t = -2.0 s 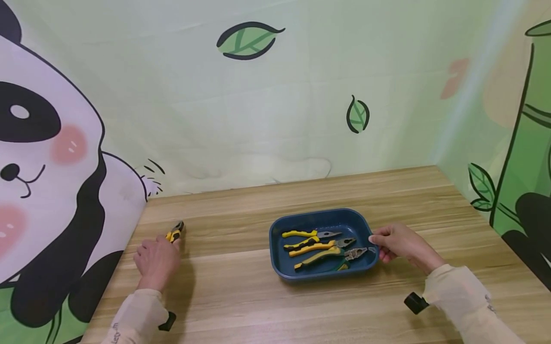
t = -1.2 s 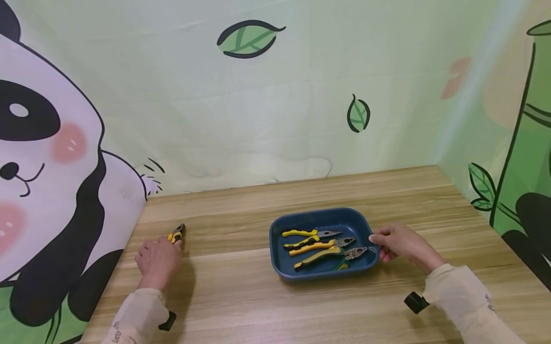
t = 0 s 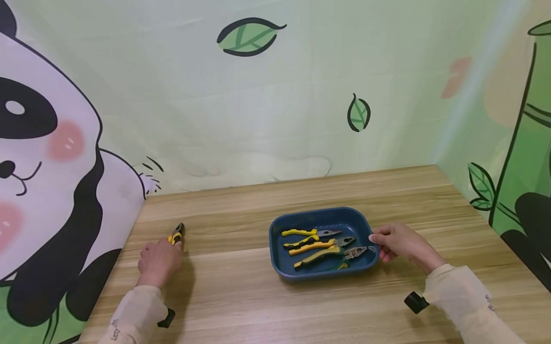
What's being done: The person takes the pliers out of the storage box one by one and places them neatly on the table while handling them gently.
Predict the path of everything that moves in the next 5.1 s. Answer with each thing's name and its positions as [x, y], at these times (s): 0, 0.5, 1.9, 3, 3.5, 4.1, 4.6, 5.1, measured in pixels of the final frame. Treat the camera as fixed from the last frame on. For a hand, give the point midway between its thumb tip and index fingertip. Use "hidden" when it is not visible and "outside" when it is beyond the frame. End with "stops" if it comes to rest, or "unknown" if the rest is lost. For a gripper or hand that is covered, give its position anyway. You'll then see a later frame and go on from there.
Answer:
left hand: [177, 239] [178, 240] [181, 245] [185, 249] [186, 249] [186, 252] [181, 236] [177, 219]

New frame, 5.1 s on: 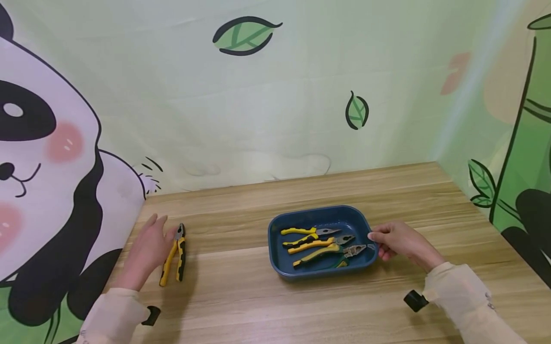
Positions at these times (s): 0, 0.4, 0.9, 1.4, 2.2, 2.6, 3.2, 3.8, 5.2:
left hand: [177, 218] [172, 203] [167, 193] [162, 187] [163, 186] [176, 186] [201, 189] [232, 190] [290, 200]

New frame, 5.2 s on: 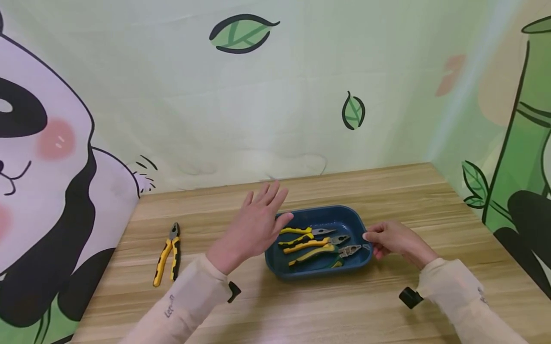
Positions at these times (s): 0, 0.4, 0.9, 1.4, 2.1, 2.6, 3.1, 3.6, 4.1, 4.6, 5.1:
green and yellow pliers: [329, 251] [329, 251] [329, 251] [329, 251] [329, 251] [329, 251] [329, 251] [329, 251] [329, 251] [329, 251] [345, 254]
left hand: [286, 200] [293, 205] [301, 209] [314, 216] [330, 227] [332, 235] [331, 240] [327, 249] [329, 247] [327, 246] [324, 248]

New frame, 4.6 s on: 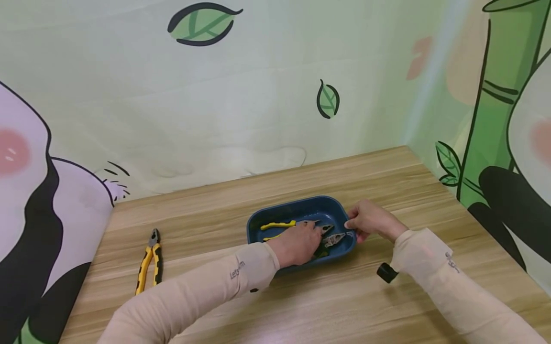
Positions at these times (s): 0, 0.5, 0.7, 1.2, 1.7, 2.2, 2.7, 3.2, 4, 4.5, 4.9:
green and yellow pliers: [322, 247] [322, 248] [322, 247] [322, 247] [320, 248] [316, 246] [313, 240] [312, 233] [305, 221] [295, 211] [287, 205]
left hand: [311, 238] [308, 241] [307, 241] [307, 238] [308, 240] [305, 244] [308, 236] [304, 234] [303, 221] [296, 210] [287, 202]

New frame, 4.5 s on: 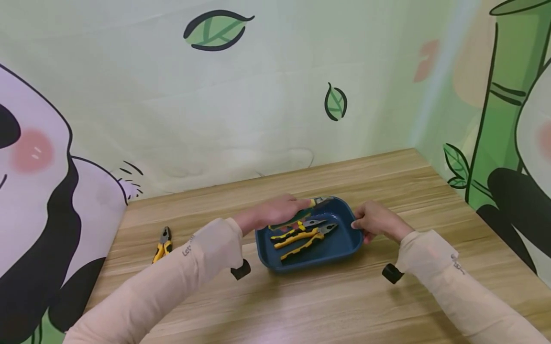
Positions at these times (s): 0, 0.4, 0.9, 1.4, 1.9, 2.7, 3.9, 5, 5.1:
green and yellow pliers: [304, 206] [297, 200] [282, 187] [267, 169] [257, 159] [244, 153] [229, 173] [208, 182] [206, 183]
left hand: [304, 209] [295, 201] [281, 188] [267, 173] [258, 163] [247, 157] [232, 170] [211, 177] [209, 178]

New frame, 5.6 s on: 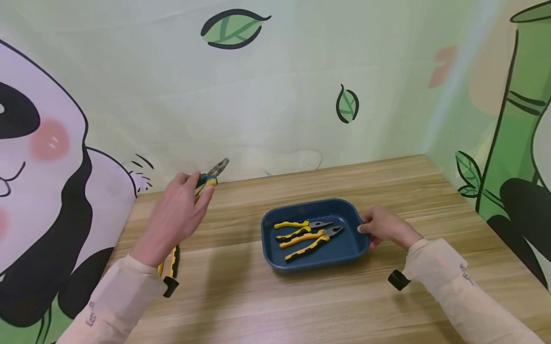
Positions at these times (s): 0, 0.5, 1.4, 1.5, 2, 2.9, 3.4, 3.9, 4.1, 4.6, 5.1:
green and yellow pliers: [204, 183] [191, 187] [168, 196] [165, 197] [152, 200] [155, 199] [162, 206] [170, 211] [171, 214] [179, 220] [183, 223]
left hand: [207, 178] [194, 184] [173, 191] [170, 192] [158, 196] [160, 195] [166, 204] [175, 209] [177, 211] [184, 218] [189, 224]

